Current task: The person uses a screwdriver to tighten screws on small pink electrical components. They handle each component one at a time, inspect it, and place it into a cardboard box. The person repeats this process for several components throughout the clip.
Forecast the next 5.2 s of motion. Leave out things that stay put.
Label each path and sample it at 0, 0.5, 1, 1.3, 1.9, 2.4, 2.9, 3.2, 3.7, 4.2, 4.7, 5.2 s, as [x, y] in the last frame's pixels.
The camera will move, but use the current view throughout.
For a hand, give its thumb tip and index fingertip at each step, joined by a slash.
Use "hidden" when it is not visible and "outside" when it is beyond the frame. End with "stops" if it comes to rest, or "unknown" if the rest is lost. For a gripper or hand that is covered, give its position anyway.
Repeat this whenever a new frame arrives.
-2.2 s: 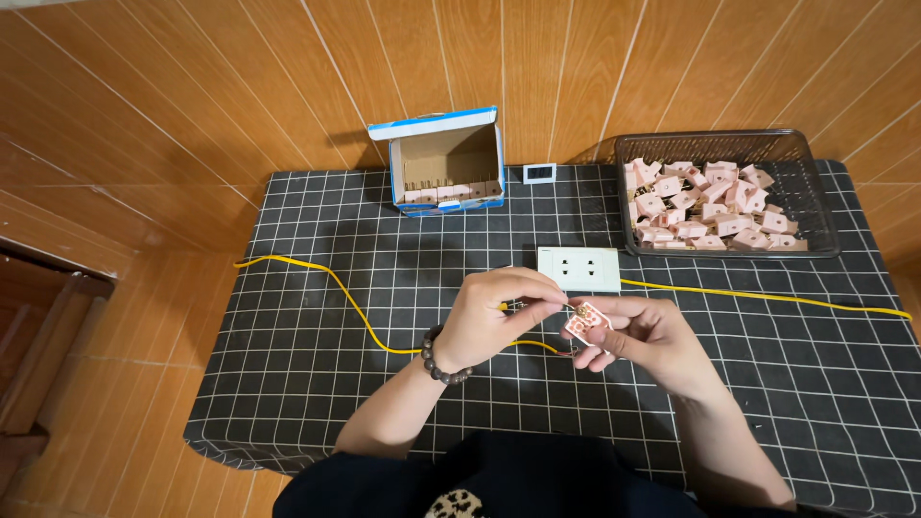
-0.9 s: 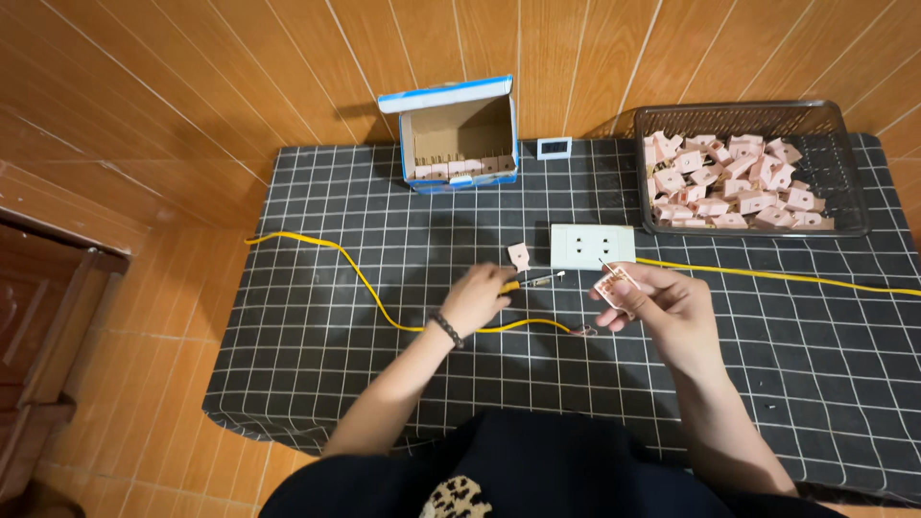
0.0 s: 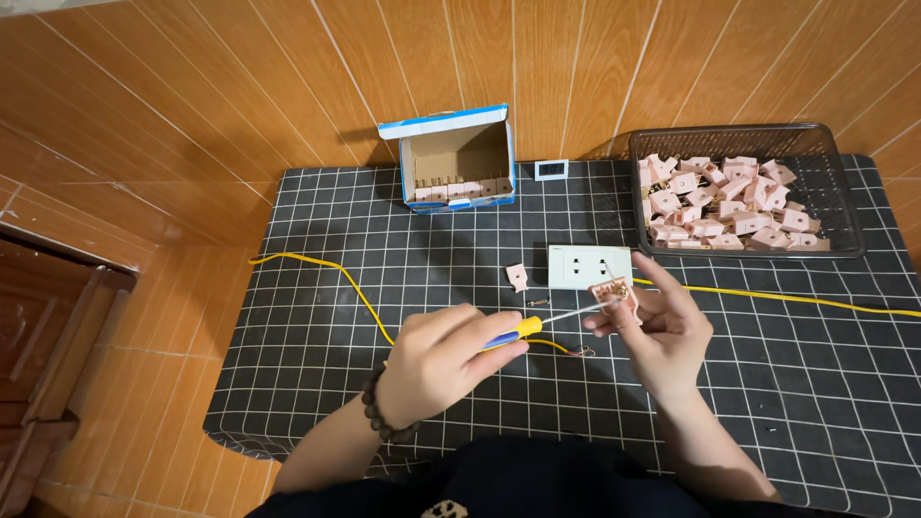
pink plug body: [614, 296] [611, 296] [616, 292] [623, 286] [620, 289] [619, 289] [622, 284] [622, 284] [643, 293] [624, 307] [617, 321] [613, 306]
yellow-handled screwdriver: [535, 325] [543, 326] [549, 317] [560, 312] [552, 303] [546, 297] [552, 291] [548, 291] [451, 292] stops
brass plug pin: [612, 275] [608, 274] [616, 271] [625, 263] [621, 269] [619, 271] [624, 268] [624, 266] [639, 271] [616, 285] [611, 286] [606, 287]
left hand: [516, 341]/[522, 323] [539, 349]/[532, 327] [544, 338]/[533, 310] [543, 335]/[561, 313] [547, 313]/[559, 296] [548, 305]/[534, 293] [549, 306]/[557, 280] [544, 299]/[541, 285] [451, 298]/[447, 290] [601, 317]/[599, 316] [618, 309]/[614, 307] [493, 280]/[486, 254]
right hand: [610, 304]/[636, 255] [606, 301]/[624, 258] [610, 296]/[624, 262] [620, 290]/[635, 257] [612, 292]/[624, 261] [613, 291]/[625, 260] [618, 288]/[630, 257] [619, 288]/[630, 258] [643, 294]/[636, 264] [627, 316]/[621, 278] [615, 329]/[611, 290] [613, 317]/[609, 280]

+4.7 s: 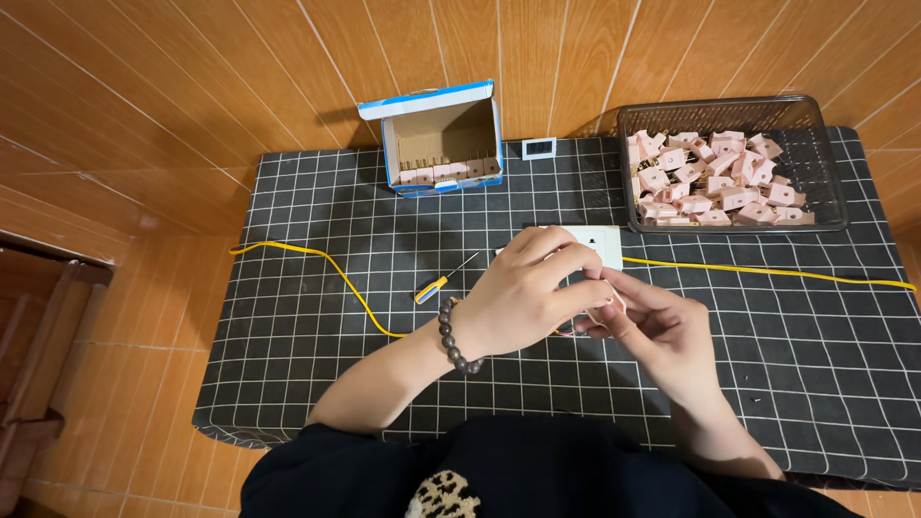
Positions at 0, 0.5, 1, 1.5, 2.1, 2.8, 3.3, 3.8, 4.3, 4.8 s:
pink plug body: [606, 304] [602, 289] [612, 287] [620, 281] [611, 285] [613, 279] [617, 279] [628, 277] [645, 278] [615, 281]
yellow-handled screwdriver: [440, 282] [440, 282] [440, 279] [489, 299] [534, 321] [555, 308] [443, 267] [448, 267] [436, 275] [436, 275]
brass plug pin: [600, 268] [595, 269] [602, 265] [616, 259] [608, 263] [615, 258] [609, 256] [618, 254] [642, 254] [609, 262]
brass plug pin: [528, 286] [528, 286] [528, 286] [528, 286] [528, 286] [528, 286] [528, 286] [528, 286] [530, 281] [528, 265]
left hand: [607, 292]/[604, 291] [480, 264]/[472, 238] [432, 295]/[436, 273] [480, 315]/[479, 295] [521, 336]/[513, 307] [551, 334]/[553, 299] [444, 271]/[442, 259] [449, 275]/[451, 265] [531, 282]/[527, 282] [530, 270]/[533, 256]
right hand: [604, 312]/[600, 273] [602, 300]/[598, 262] [611, 296]/[609, 259] [618, 287]/[623, 252] [605, 294]/[614, 258] [609, 286]/[620, 253] [621, 276]/[610, 251] [635, 272]/[621, 248] [648, 275]/[641, 250] [614, 288]/[611, 257]

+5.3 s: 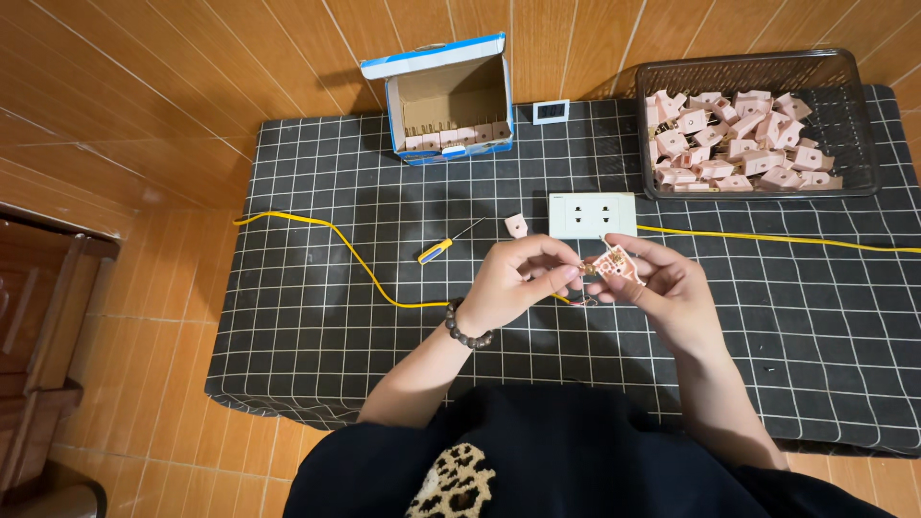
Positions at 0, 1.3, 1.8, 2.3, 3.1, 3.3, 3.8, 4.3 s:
pink plug body: [616, 266] [604, 285] [617, 271] [628, 271] [638, 283] [639, 282] [639, 268] [650, 257]
yellow-handled screwdriver: [443, 245] [443, 245] [444, 246] [440, 239] [557, 323] [559, 321] [583, 303] [600, 279]
brass plug pin: [606, 246] [592, 268] [609, 252] [621, 252] [635, 261] [634, 259] [639, 245] hidden
brass plug pin: [587, 268] [592, 279] [597, 255] [615, 253] [638, 271] [642, 271] [648, 253] [653, 240]
left hand: [579, 270]/[584, 263] [567, 274]/[581, 285] [443, 273]/[441, 245] [424, 243]/[438, 234] [528, 326]/[561, 320] [536, 325]/[558, 319] [590, 327]/[575, 321] [584, 292]/[636, 275]
right hand: [609, 282]/[610, 239] [599, 293]/[593, 260] [613, 277]/[609, 246] [622, 280]/[624, 244] [628, 290]/[641, 248] [632, 291]/[640, 251] [631, 275]/[639, 236] [642, 263]/[659, 230]

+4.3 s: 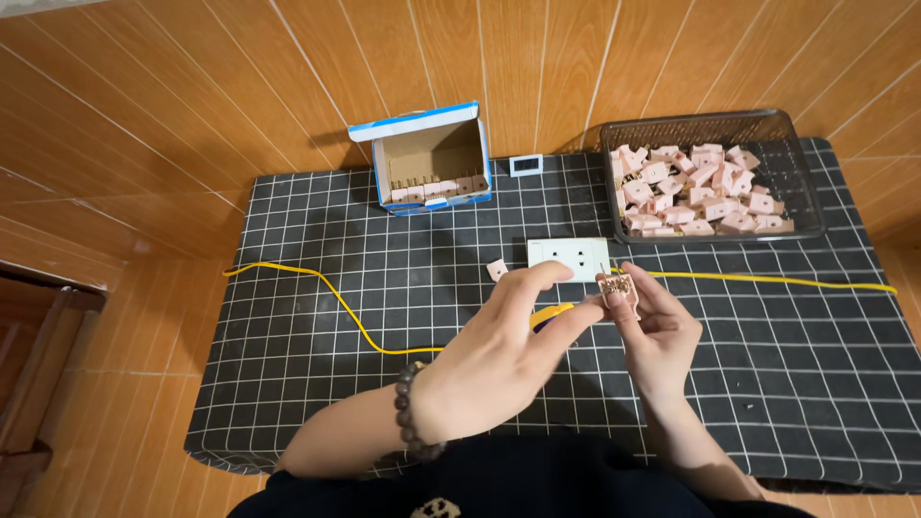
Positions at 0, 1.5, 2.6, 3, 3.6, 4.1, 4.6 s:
pink plug body: [619, 291] [563, 305] [594, 283] [573, 302] [607, 281] [630, 293] [632, 295]
yellow-handled screwdriver: [561, 309] [486, 308] [526, 308] [516, 294] [511, 315] [536, 334] [543, 334]
brass plug pin: [604, 273] hidden hidden hidden hidden hidden [557, 293]
left hand: [552, 323]/[596, 305] [488, 316]/[482, 309] [518, 323]/[528, 302] [519, 302]/[520, 293] [503, 328]/[513, 306] [523, 355]/[540, 339] [542, 363]/[523, 325]
right hand: [612, 296]/[626, 265] [552, 303]/[558, 294] [587, 289]/[585, 259] [569, 308]/[568, 289] [603, 288]/[602, 258] [621, 299]/[634, 261] [622, 301]/[646, 267]

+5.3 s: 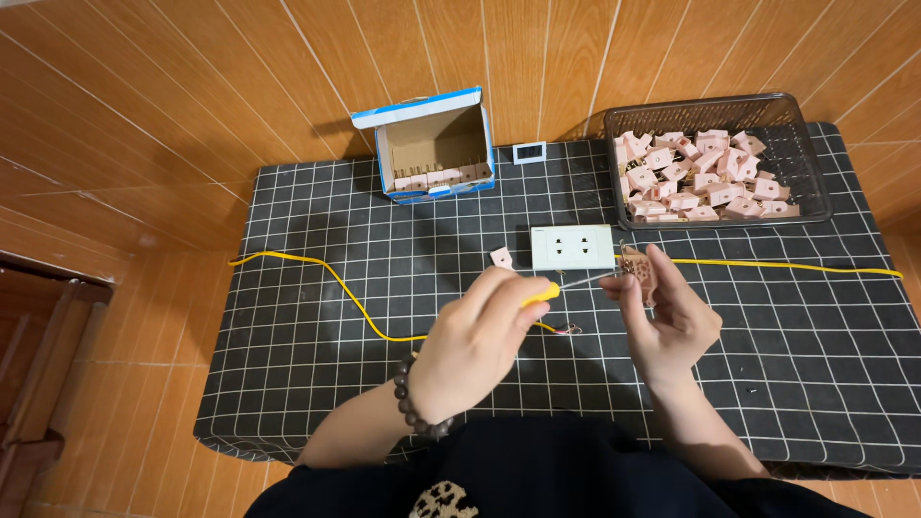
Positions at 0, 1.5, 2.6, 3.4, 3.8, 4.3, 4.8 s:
pink plug body: [638, 273] [627, 280] [635, 280] [632, 287] [607, 311] [588, 328] [589, 330]
yellow-handled screwdriver: [550, 291] [534, 298] [434, 286] stops
brass plug pin: [561, 276] [561, 276] [561, 276] [568, 283] [572, 287] [574, 312] [572, 313]
left hand: [542, 306]/[551, 286] [525, 291]/[519, 298] [526, 285]/[530, 283] [564, 276]/[561, 274] [554, 277]/[564, 279] [571, 310]/[577, 308] [566, 309]/[567, 313]
right hand: [627, 279]/[649, 247] [617, 286]/[639, 253] [635, 285]/[633, 254] [635, 293]/[630, 262] [611, 316]/[596, 283] [592, 340]/[575, 303] [593, 327]/[576, 305]

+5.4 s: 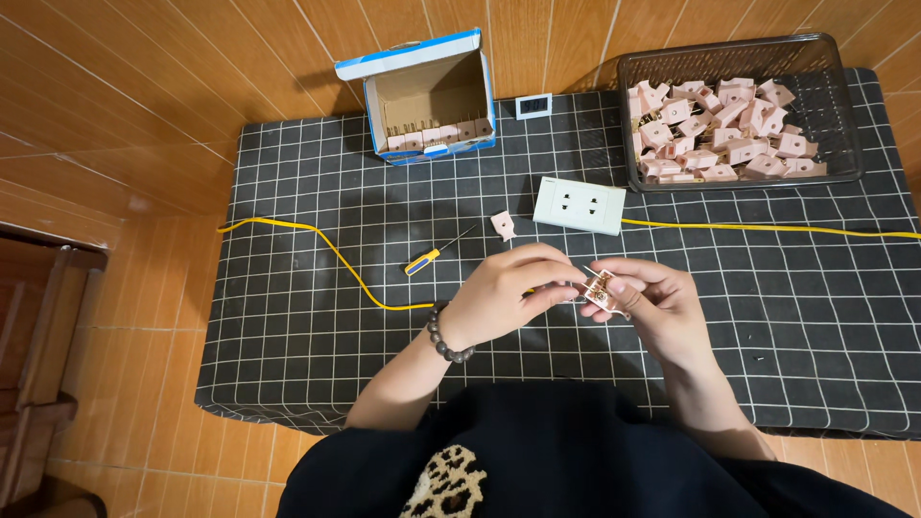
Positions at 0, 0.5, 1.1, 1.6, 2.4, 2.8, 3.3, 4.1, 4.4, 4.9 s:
pink plug body: [604, 291] [604, 292] [600, 300] [602, 305] [596, 290] [619, 261] [617, 252] [601, 263] stops
pink plug cover: [502, 224] [502, 224] [502, 224] [502, 224] [502, 224] [501, 223] [535, 230] [596, 257] [596, 257] [587, 250]
brass plug pin: [591, 273] [590, 274] [588, 285] [586, 288] [584, 272] [612, 240] [617, 224] hidden hidden hidden
left hand: [574, 288]/[582, 278] [569, 284]/[579, 288] [578, 278]/[585, 280] [571, 279]/[580, 284] [542, 262]/[553, 256] [501, 239]/[498, 218] [539, 249]/[537, 227] [599, 280]/[606, 258] [600, 281]/[604, 262] [587, 280]/[580, 249]
right hand: [608, 282]/[593, 263] [606, 283]/[593, 261] [601, 293]/[587, 268] [622, 284]/[585, 272] [598, 283]/[586, 260] [634, 249]/[617, 230] [641, 251]/[621, 222] [613, 265]/[602, 231] stops

